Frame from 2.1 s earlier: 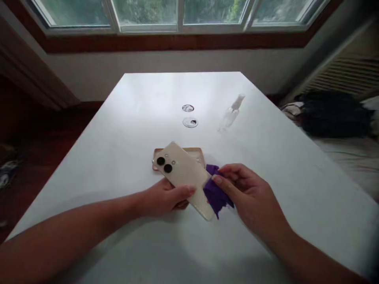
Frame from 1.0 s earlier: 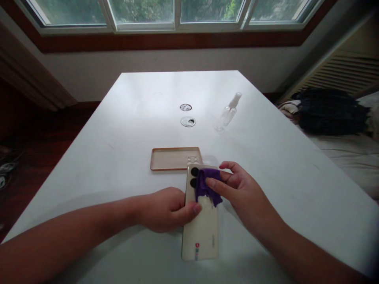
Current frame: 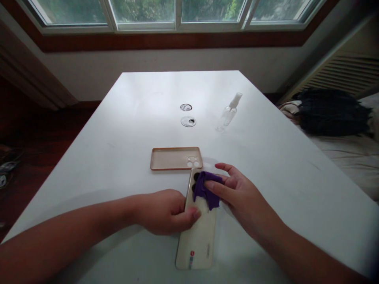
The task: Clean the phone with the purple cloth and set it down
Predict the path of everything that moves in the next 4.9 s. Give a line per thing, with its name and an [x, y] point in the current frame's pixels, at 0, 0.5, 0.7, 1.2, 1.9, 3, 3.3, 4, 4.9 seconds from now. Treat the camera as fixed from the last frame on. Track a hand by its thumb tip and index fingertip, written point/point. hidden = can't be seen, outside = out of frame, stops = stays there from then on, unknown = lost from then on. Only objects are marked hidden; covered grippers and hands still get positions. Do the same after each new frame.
gold smartphone: [199, 215] [198, 210] [197, 200] [193, 180] [181, 161] [207, 158] [209, 158] [208, 160] [203, 166]
purple cloth: [207, 189] [206, 187] [204, 193] [201, 200] [204, 184] [202, 183] [201, 182] [198, 183] [199, 192]
left hand: [202, 213]/[185, 233] [199, 202]/[185, 223] [198, 194]/[187, 216] [188, 171]/[187, 194] [176, 161]/[178, 183] [200, 201]/[196, 184] [200, 196]/[186, 213] [191, 186]/[187, 205] [204, 182]/[204, 187]
right hand: [206, 179]/[214, 166] [205, 181]/[210, 164] [202, 188]/[205, 167] [199, 197]/[199, 171] [206, 179]/[204, 167] [204, 180]/[200, 170] [201, 181]/[199, 171] [216, 171]/[207, 178] [210, 176]/[207, 190]

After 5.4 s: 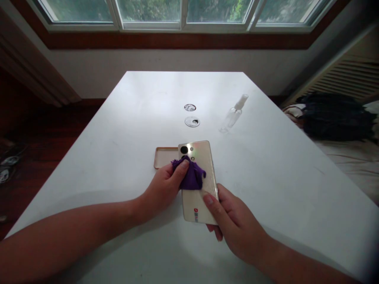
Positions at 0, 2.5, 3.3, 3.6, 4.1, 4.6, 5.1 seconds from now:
gold smartphone: [198, 181] [207, 172] [206, 171] [202, 175] [202, 177] [198, 180] [199, 181]
purple cloth: [189, 174] hidden [175, 189] [182, 191] [191, 188] stops
right hand: [204, 195]/[203, 207] [213, 183]/[209, 199] [212, 181]/[208, 197] [211, 185]/[207, 201] [210, 185]/[205, 201] [209, 190]/[206, 205] [209, 189]/[204, 203]

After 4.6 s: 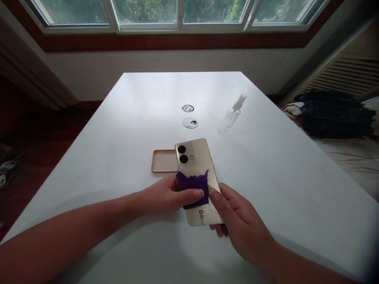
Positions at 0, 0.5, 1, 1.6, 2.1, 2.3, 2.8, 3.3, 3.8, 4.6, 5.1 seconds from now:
gold smartphone: [198, 180] [199, 181] [201, 182] [199, 180] [201, 182] [202, 183] [203, 181] [199, 183] [198, 182] [203, 180] [207, 177]
purple cloth: [193, 189] [192, 187] [194, 191] [196, 195] [197, 198] [198, 199] [194, 194] [196, 203] [196, 194] [194, 186] [202, 213]
left hand: [204, 193]/[205, 198] [202, 189]/[202, 198] [195, 194]/[189, 204] [200, 191]/[192, 202] [201, 199]/[199, 203] [196, 196]/[189, 206] [189, 191]/[181, 206] [202, 207]/[205, 201] [200, 190]/[197, 200] [195, 180]/[185, 197] [210, 220]/[223, 214]
right hand: [210, 191]/[207, 207] [210, 190]/[205, 205] [211, 186]/[206, 203] [210, 187]/[205, 204] [212, 185]/[207, 203] [214, 183]/[209, 204] [216, 185]/[209, 201] [211, 190]/[209, 208] [210, 191]/[206, 206] [217, 183]/[210, 203] [220, 184]/[211, 201]

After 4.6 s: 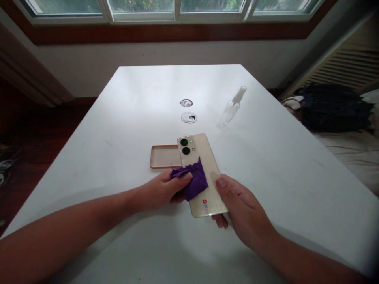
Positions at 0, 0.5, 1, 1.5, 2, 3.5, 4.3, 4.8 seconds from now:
purple cloth: [191, 180] [200, 206] [198, 208] [196, 199] [191, 180] [199, 205] [186, 166] [194, 190]
left hand: [193, 174]/[183, 191] [208, 213]/[221, 207] [208, 215]/[221, 210] [201, 199]/[210, 202] [196, 176]/[196, 177] [207, 210]/[215, 208] [188, 159]/[190, 169] [201, 193]/[202, 191]
right hand: [215, 176]/[209, 196] [218, 177]/[209, 195] [214, 179]/[207, 194] [209, 186]/[203, 194] [206, 191]/[202, 201] [209, 184]/[207, 197] [207, 190]/[204, 204] [209, 186]/[206, 200]

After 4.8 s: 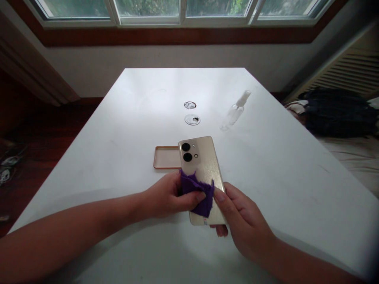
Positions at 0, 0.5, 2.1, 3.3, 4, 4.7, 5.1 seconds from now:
gold smartphone: [202, 179] [206, 175] [201, 181] [198, 183] [190, 185] [188, 180] [195, 164]
purple cloth: [198, 194] [202, 213] [190, 175] [189, 187] [179, 173] [156, 157] [158, 161]
left hand: [205, 198]/[205, 196] [207, 211]/[215, 227] [185, 163]/[188, 184] [193, 182]/[194, 194] [180, 164]/[177, 179] [154, 146]/[153, 168] [155, 151]/[159, 173]
right hand: [213, 191]/[209, 205] [215, 186]/[213, 202] [211, 195]/[207, 209] [211, 189]/[208, 208] [201, 196]/[200, 213] [195, 214]/[196, 192] [210, 184]/[214, 172]

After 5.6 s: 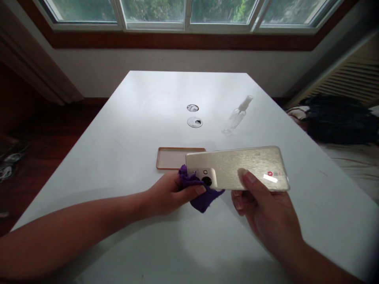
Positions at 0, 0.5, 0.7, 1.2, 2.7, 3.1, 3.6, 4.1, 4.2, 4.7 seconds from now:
gold smartphone: [235, 170] [235, 178] [234, 181] [227, 190] [211, 187] [208, 206] [221, 179] [238, 181] [241, 180] [246, 181]
purple cloth: [200, 192] [195, 183] [194, 182] [199, 199] [203, 187] [184, 169] [181, 161] [203, 194] [203, 193] [202, 190]
left hand: [204, 190]/[204, 192] [198, 171]/[190, 189] [194, 169]/[187, 190] [202, 187]/[187, 205] [206, 176]/[208, 183] [185, 155]/[188, 169] [184, 153]/[183, 167] [207, 189]/[206, 192] [206, 187]/[205, 192] [205, 185]/[205, 190]
right hand: [239, 170]/[240, 174] [234, 176]/[238, 179] [234, 176]/[238, 177] [232, 176]/[237, 182] [215, 208]/[225, 163] [221, 232]/[217, 173] [237, 183]/[247, 160] [255, 171]/[256, 164] [250, 176]/[250, 162] [235, 183]/[233, 171]

